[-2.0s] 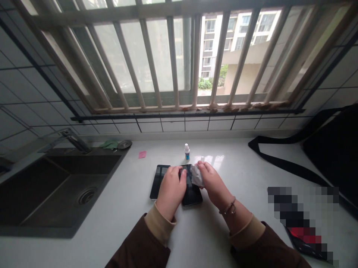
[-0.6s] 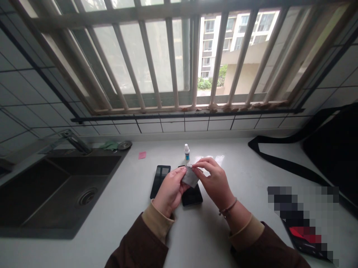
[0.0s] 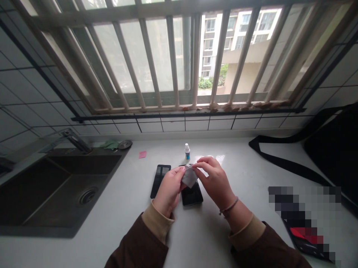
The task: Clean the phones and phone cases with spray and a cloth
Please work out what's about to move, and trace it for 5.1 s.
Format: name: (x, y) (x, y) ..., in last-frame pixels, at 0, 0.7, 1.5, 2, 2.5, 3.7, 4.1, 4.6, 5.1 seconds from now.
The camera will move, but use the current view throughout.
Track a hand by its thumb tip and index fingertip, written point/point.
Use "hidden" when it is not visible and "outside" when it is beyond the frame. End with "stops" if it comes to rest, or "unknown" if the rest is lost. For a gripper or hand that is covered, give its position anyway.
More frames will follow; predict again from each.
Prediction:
light grey cleaning cloth: (190, 176) (188, 178) (190, 184) (190, 185) (190, 184) (183, 175) (186, 171) (188, 177) (190, 179)
left hand: (190, 167)/(192, 169) (189, 167)/(190, 170) (194, 172)/(196, 174) (193, 173)/(196, 176) (193, 173)/(197, 176) (183, 168)/(183, 166) (185, 165)/(185, 161) (188, 165)/(190, 168) (191, 169)/(195, 172)
right hand: (196, 168)/(192, 167) (194, 172)/(190, 174) (190, 175)/(191, 169) (190, 174)/(191, 172) (191, 174)/(192, 172) (193, 178)/(192, 179) (196, 166)/(195, 166) (193, 174)/(192, 174) (193, 169)/(193, 171)

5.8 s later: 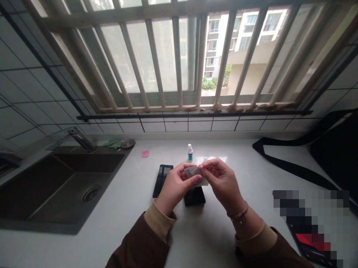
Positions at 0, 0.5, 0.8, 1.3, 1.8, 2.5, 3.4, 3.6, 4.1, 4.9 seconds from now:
light grey cleaning cloth: (195, 175) (200, 178) (200, 178) (199, 179) (194, 179) (195, 185) (202, 181) (202, 180) (201, 174) (195, 167)
left hand: (202, 176)/(198, 170) (200, 177)/(196, 171) (196, 173)/(189, 174) (202, 177)/(200, 171) (189, 166)/(193, 173) (194, 167)/(198, 172) (208, 183)/(208, 186) (207, 182)/(207, 185) (202, 180)/(201, 180) (196, 171)/(196, 165)
right hand: (201, 169)/(204, 168) (203, 170)/(205, 170) (205, 170)/(205, 170) (205, 168)/(207, 166) (205, 164)/(206, 163) (200, 169)/(200, 175) (205, 162)/(206, 164) (205, 161)/(206, 164) (210, 157)/(211, 161) (205, 163)/(204, 165)

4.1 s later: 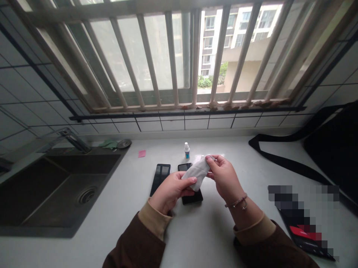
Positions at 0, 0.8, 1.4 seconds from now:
light grey cleaning cloth: (197, 173) (192, 166) (193, 169)
left hand: (199, 178)/(198, 179) (192, 169)/(192, 163) (191, 172)/(193, 169)
right hand: (206, 156)/(207, 159) (201, 161)/(201, 163) (201, 161)/(204, 164)

